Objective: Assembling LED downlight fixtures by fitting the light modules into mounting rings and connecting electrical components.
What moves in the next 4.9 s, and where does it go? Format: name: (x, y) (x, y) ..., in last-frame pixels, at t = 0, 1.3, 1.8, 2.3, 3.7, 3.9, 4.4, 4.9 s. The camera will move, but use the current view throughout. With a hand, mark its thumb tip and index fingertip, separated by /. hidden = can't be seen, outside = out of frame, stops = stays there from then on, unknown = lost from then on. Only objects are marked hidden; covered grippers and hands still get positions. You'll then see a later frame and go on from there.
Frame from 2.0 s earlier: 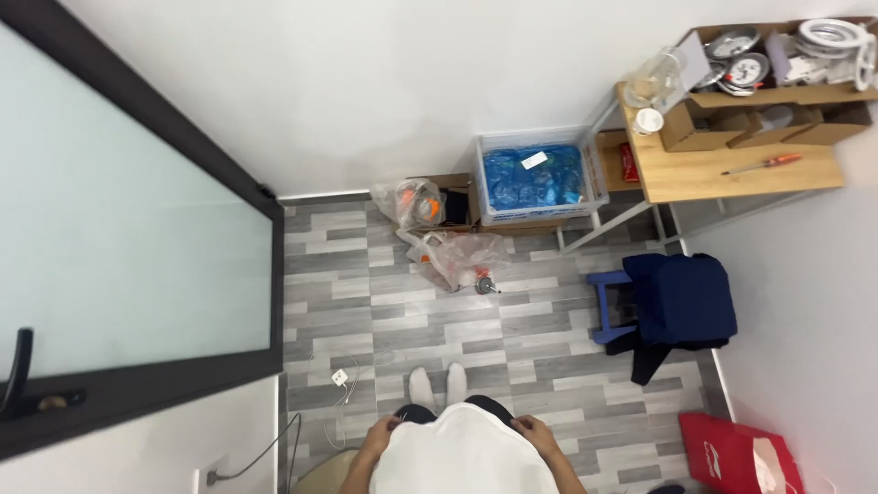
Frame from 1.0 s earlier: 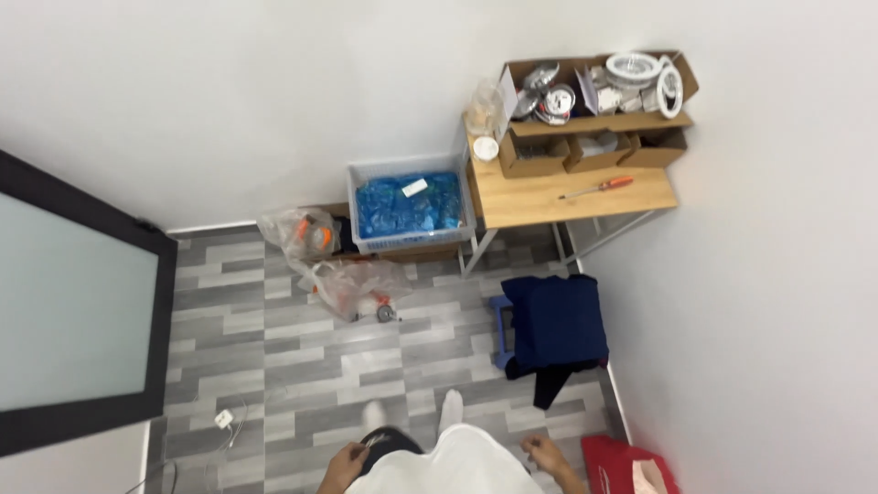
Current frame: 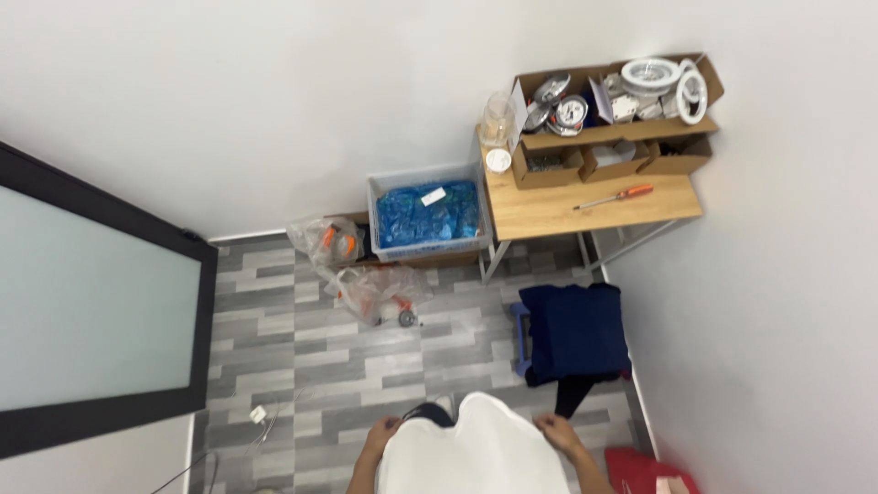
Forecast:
left hand: (411, 413)/(406, 414) (325, 312)/(299, 279) (534, 354)/(520, 324) (425, 432)/(422, 441) (509, 198)/(495, 210) (505, 180)/(495, 201) (505, 179)/(492, 191) (515, 194)/(487, 196)
right hand: (533, 418)/(533, 424) (683, 308)/(674, 308) (514, 320)/(498, 342) (600, 482)/outside (589, 223)/(586, 225) (611, 196)/(606, 201) (625, 197)/(627, 197) (622, 217)/(620, 222)

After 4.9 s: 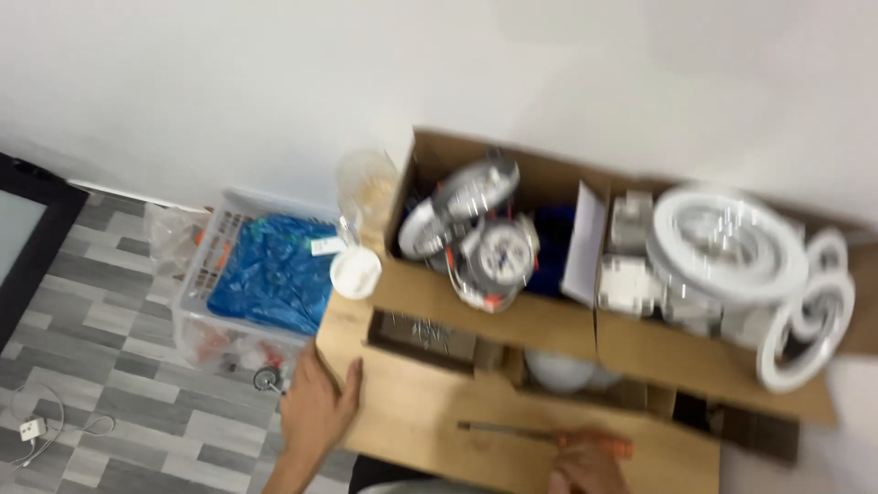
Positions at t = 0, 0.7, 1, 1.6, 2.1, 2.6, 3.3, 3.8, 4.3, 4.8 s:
grey round LED module: (477, 189) (477, 189) (477, 189) (477, 189) (497, 189) (502, 193) (423, 429) (390, 404) (403, 402) (406, 403)
left hand: (357, 363)/(313, 340) (364, 381)/(321, 355) (368, 381)/(320, 354) (403, 363)/(400, 336) (498, 237)/(497, 203) (491, 257)/(506, 262) (402, 479)/(406, 493) (372, 440)/(383, 441) (397, 440)/(404, 436) outside
right hand: (554, 471)/(553, 469) outside (592, 490)/outside (591, 479)/(587, 487) (590, 484)/(586, 491) (590, 484)/(587, 491) (586, 478)/(584, 486) (577, 485)/(585, 473) (566, 456)/(573, 441) (750, 390)/(794, 390)

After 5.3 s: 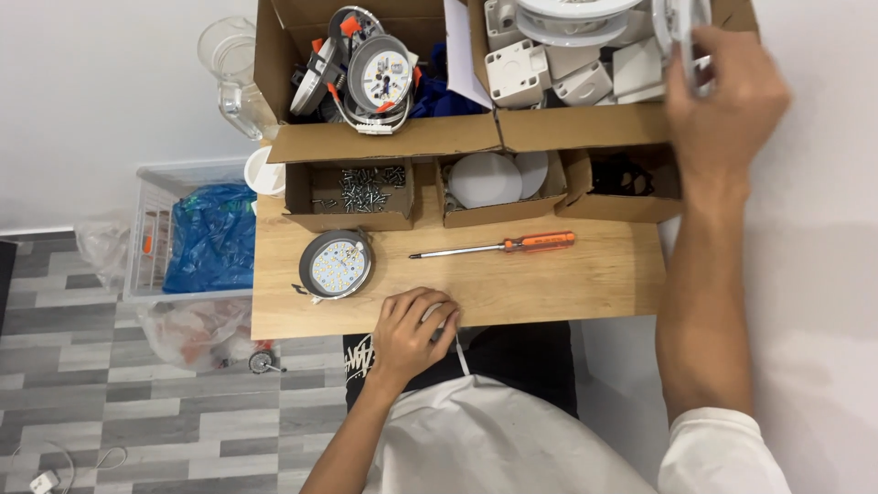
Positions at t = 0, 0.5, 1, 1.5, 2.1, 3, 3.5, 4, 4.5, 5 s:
white mounting ring: (690, 34) (632, 199) (481, 309) (473, 300) (473, 296) (471, 290) (471, 290) (471, 290) (477, 291) (478, 290)
frosted white diffuser disc: hidden hidden hidden hidden hidden hidden (493, 293) (482, 293) (481, 275) (480, 270)
left hand: (455, 307)/(452, 310) (448, 313)/(442, 301) (471, 356)/(433, 279) (464, 353)/(429, 277) (469, 354)/(429, 275) (480, 359)/(422, 270) (469, 360)/(453, 285) (487, 364)/(486, 292) (479, 334)/(476, 275) (480, 338)/(478, 275)
right hand: (682, 42)/(689, 36) (700, 218)/(717, 219) (520, 305)/(524, 291) (505, 288)/(515, 281) (484, 189)/(484, 177) (511, 164)/(511, 160) (532, 306)/(531, 318) (520, 326)/(520, 334) (526, 306)/(532, 299) (516, 312)/(522, 300)

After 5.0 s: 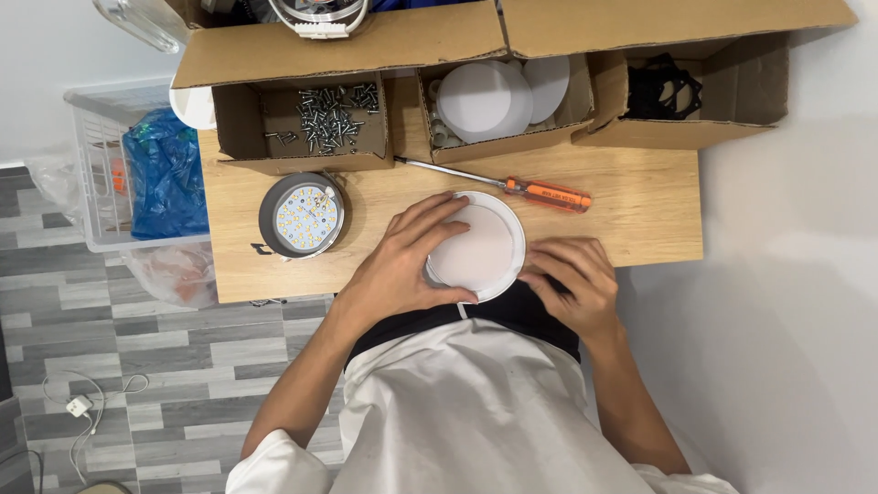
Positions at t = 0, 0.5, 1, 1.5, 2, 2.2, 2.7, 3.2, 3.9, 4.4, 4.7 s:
grey round LED module: (302, 215) (302, 215) (302, 215) (318, 243) (444, 314) (472, 277) (466, 252) (468, 249) (469, 249) (469, 249) (477, 248)
frosted white diffuser disc: (472, 247) (465, 249) (445, 259) (441, 266) (428, 270) (428, 270) hidden hidden hidden hidden hidden
left hand: (476, 301)/(473, 228) (475, 287)/(469, 242) (329, 263)/(294, 237) (301, 273)/(286, 273) (412, 333)/(398, 298) (434, 293)/(425, 266) (439, 262)/(428, 227) (447, 254)/(438, 223) (445, 251)/(437, 223) (469, 275)/(468, 218) (482, 295)/(494, 215)
right hand: (518, 269)/(526, 255) (490, 284)/(490, 257) (490, 286)/(495, 249) (490, 284)/(494, 252) (488, 346)/(503, 286) (510, 311)/(533, 259) (502, 258)/(511, 229) (503, 249)/(506, 225) stops

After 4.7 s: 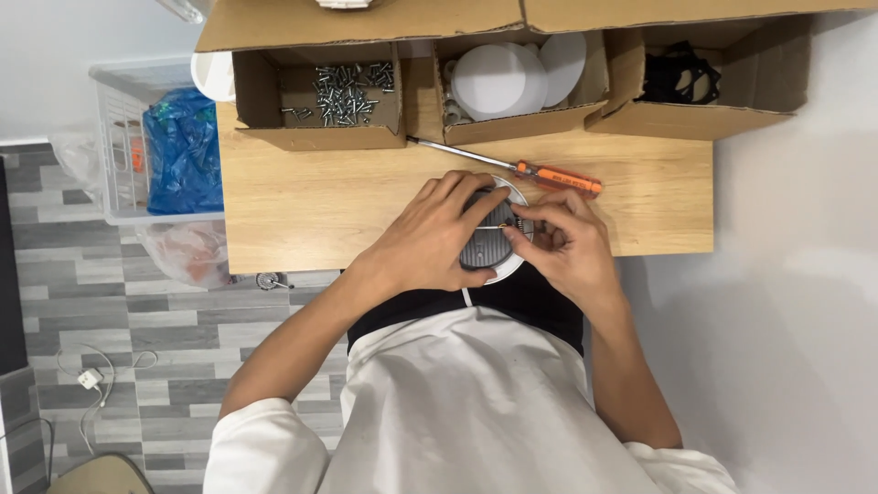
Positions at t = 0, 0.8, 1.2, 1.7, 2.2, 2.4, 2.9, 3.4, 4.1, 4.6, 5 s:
grey round LED module: (486, 229) (491, 261) (494, 272) (488, 263) (498, 252) (508, 255) (515, 265) (523, 271) (503, 256) (492, 248) (502, 274)
white mounting ring: (484, 229) (529, 265) (524, 273) (507, 268) (521, 257) (530, 260) (537, 269) (542, 272) (483, 233) (487, 264) (495, 298)
frosted white diffuser disc: hidden hidden hidden hidden hidden hidden hidden hidden (485, 234) (487, 248) (488, 259)
left hand: (489, 275)/(504, 194) (510, 328)/(506, 206) (512, 338)/(512, 222) (499, 299)/(508, 209) (502, 276)/(504, 209) (514, 278)/(518, 209) (517, 289)/(522, 231) (529, 313)/(522, 240) (426, 246)/(435, 210) (456, 267)/(466, 227) (456, 281)/(479, 286)
right hand: (508, 230)/(516, 205) (497, 354)/(551, 209) (483, 362)/(539, 223) (477, 356)/(531, 210) (517, 342)/(533, 193) (516, 341)/(546, 191) (532, 347)/(560, 200) (523, 371)/(573, 200) (520, 255)/(544, 182) (520, 268)/(524, 230) (524, 286)/(528, 271)

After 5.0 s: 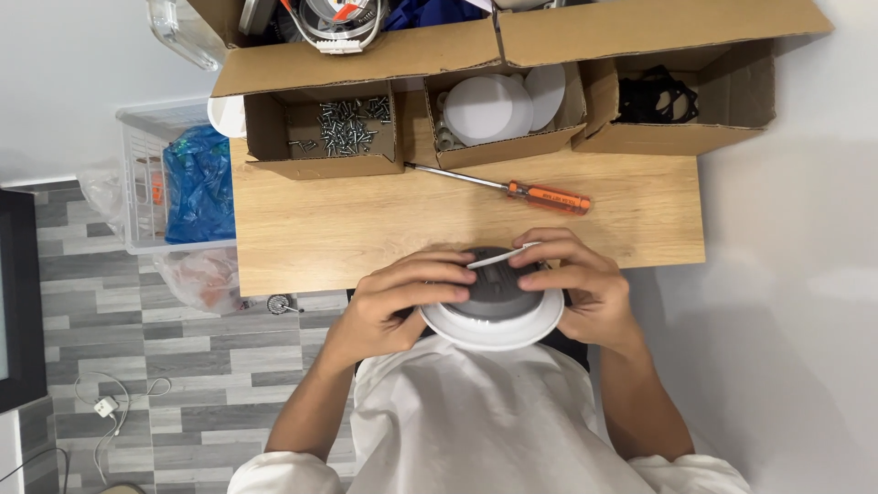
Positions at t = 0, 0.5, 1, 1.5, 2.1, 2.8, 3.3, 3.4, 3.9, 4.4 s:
white mounting ring: (492, 310) (488, 287) (431, 266) (60, 188) (199, 203) (194, 212) (158, 231) stops
frosted white diffuser disc: (485, 272) (489, 286) (437, 267) (82, 182) (206, 203) (204, 209) (171, 226) stops
grey LED module with white wire: (257, 15) (257, 15) (257, 15) (257, 15) (257, 15) (257, 15) (257, 15) outside outside outside
left hand: (451, 293)/(472, 296) (435, 272)/(454, 240) (361, 273)/(371, 239) (70, 230)/(70, 217) (208, 209)/(208, 211) (179, 205)/(186, 215) (190, 18)/outside (260, 24)/outside (264, 3)/(239, 2) outside
right hand: (518, 297)/(520, 282) (548, 258)/(519, 239) (522, 260)/(486, 223) (484, 257)/(463, 246) (486, 261)/(478, 252) (484, 266)/(469, 258) (481, 270)/(468, 264) (482, 273)/(469, 268) (473, 282)/(464, 269) (473, 281)/(465, 268)

